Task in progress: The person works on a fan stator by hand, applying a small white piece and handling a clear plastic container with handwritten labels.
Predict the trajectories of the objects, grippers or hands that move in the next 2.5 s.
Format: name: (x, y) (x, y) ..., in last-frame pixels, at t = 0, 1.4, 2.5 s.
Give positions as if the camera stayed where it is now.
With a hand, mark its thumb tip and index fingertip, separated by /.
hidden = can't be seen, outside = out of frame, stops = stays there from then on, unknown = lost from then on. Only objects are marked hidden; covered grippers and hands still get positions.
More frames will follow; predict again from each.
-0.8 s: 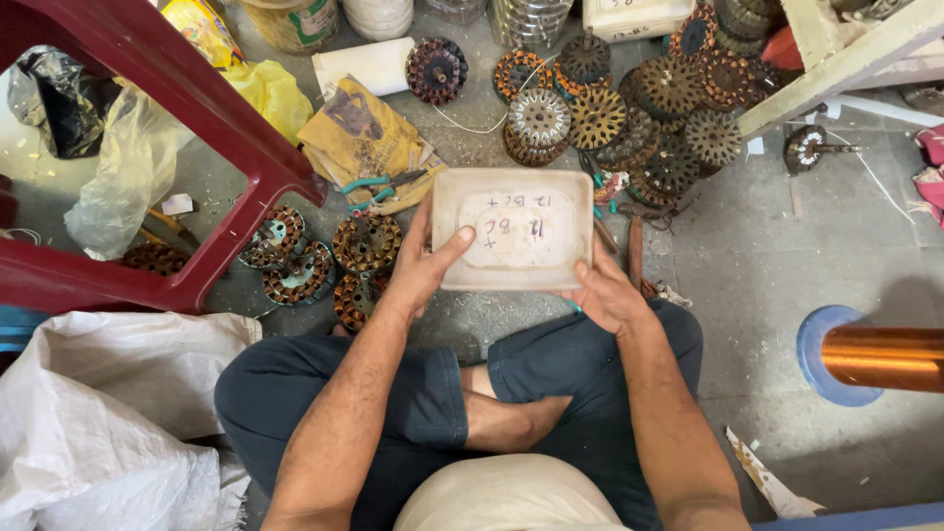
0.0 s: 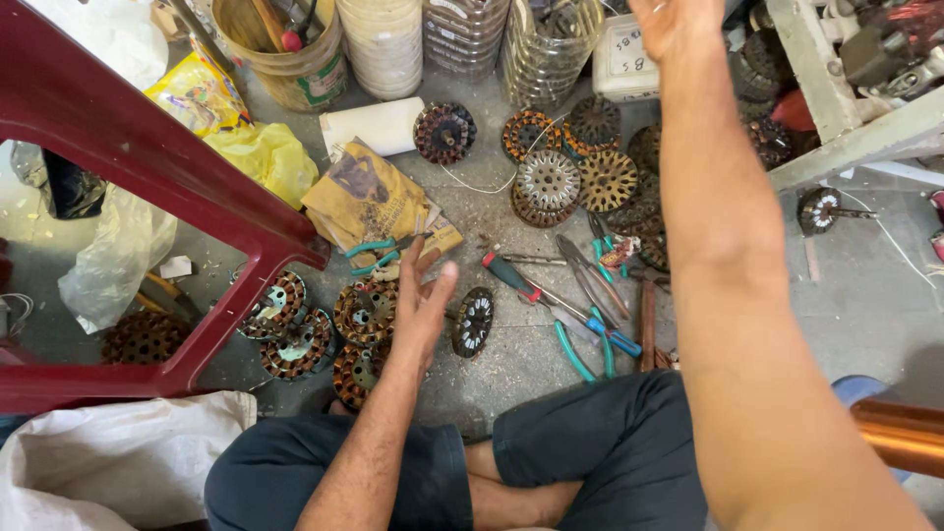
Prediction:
dark fan stator with white pieces: (472, 322) (505, 429) hidden
left hand: (450, 269)/(419, 239) (463, 528)/(432, 476) outside
right hand: outside (479, 468)/(525, 384) unknown

